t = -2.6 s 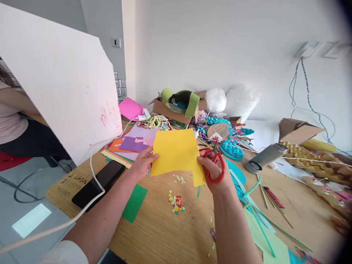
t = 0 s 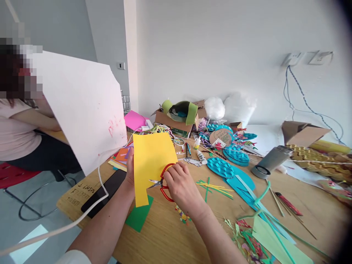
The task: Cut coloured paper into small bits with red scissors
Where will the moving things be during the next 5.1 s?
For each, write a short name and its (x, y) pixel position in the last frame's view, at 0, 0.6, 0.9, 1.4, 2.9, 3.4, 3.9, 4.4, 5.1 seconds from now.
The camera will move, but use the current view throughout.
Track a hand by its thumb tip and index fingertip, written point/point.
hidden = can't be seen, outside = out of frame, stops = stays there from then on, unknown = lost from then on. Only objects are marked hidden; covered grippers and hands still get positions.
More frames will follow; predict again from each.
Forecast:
yellow paper sheet: hidden (161, 164) (164, 168) (169, 157) stops
red scissors: (164, 183) (216, 162) (197, 167) (207, 163) (202, 202) stops
right hand: (167, 178)/(166, 181) (196, 159)/(199, 162) (185, 166)/(188, 170) (194, 159)/(197, 163) (193, 190)/(193, 205) stops

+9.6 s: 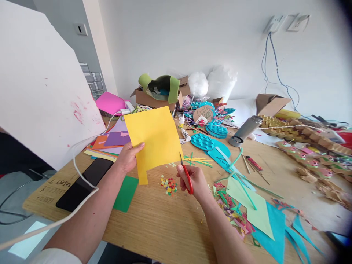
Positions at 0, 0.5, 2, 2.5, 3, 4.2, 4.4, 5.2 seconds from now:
left hand: (146, 144)/(148, 139) (147, 145)/(149, 141) (150, 151)/(151, 142) stops

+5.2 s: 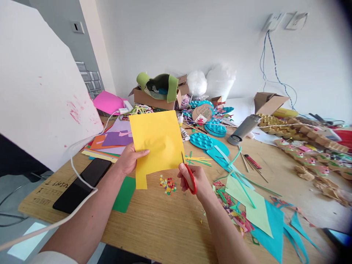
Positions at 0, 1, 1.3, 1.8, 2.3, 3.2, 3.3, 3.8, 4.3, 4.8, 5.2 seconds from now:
yellow paper sheet: (157, 142) (159, 144) (158, 144) (159, 144) (158, 144) (159, 146) stops

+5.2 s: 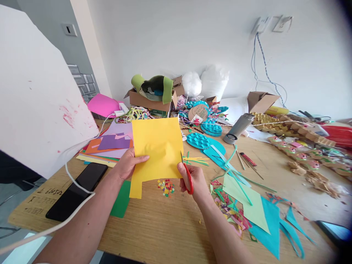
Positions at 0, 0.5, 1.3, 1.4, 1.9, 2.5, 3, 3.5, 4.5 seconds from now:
yellow paper sheet: (157, 150) (159, 152) (160, 152) (160, 152) (160, 152) (161, 155) (162, 155) (162, 156) (164, 158)
left hand: (150, 159)/(153, 148) (151, 161)/(155, 148) (152, 162)/(156, 149) (152, 162)/(156, 149) (152, 162)/(156, 149) (152, 164)/(156, 150) (154, 164)/(157, 151) (154, 164)/(158, 152) (154, 166)/(159, 154)
right hand: (173, 164)/(180, 178) (175, 163)/(179, 176) (176, 163)/(181, 176) (176, 164)/(181, 176) (176, 164)/(180, 176) (178, 162)/(181, 176) (179, 162)/(182, 176) (181, 160)/(179, 174) (182, 160)/(183, 175)

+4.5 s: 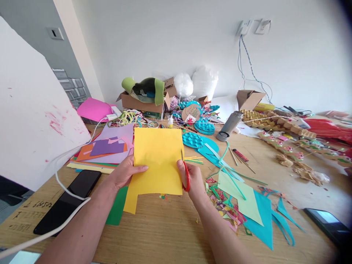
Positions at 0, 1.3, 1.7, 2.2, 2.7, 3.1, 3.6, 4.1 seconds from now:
yellow paper sheet: (158, 161) (159, 164) (159, 164) (159, 164) (160, 165) (158, 164) (155, 164) (157, 168)
red scissors: (186, 172) (187, 170) (187, 170) (188, 170) (188, 170) (188, 170) (219, 184) (220, 175)
right hand: (176, 161)/(178, 176) (179, 159)/(180, 175) (179, 159)/(177, 174) (179, 159)/(177, 174) (180, 158)/(176, 173) (180, 157)/(179, 175) (202, 184)/(213, 195) (200, 175)/(226, 176)

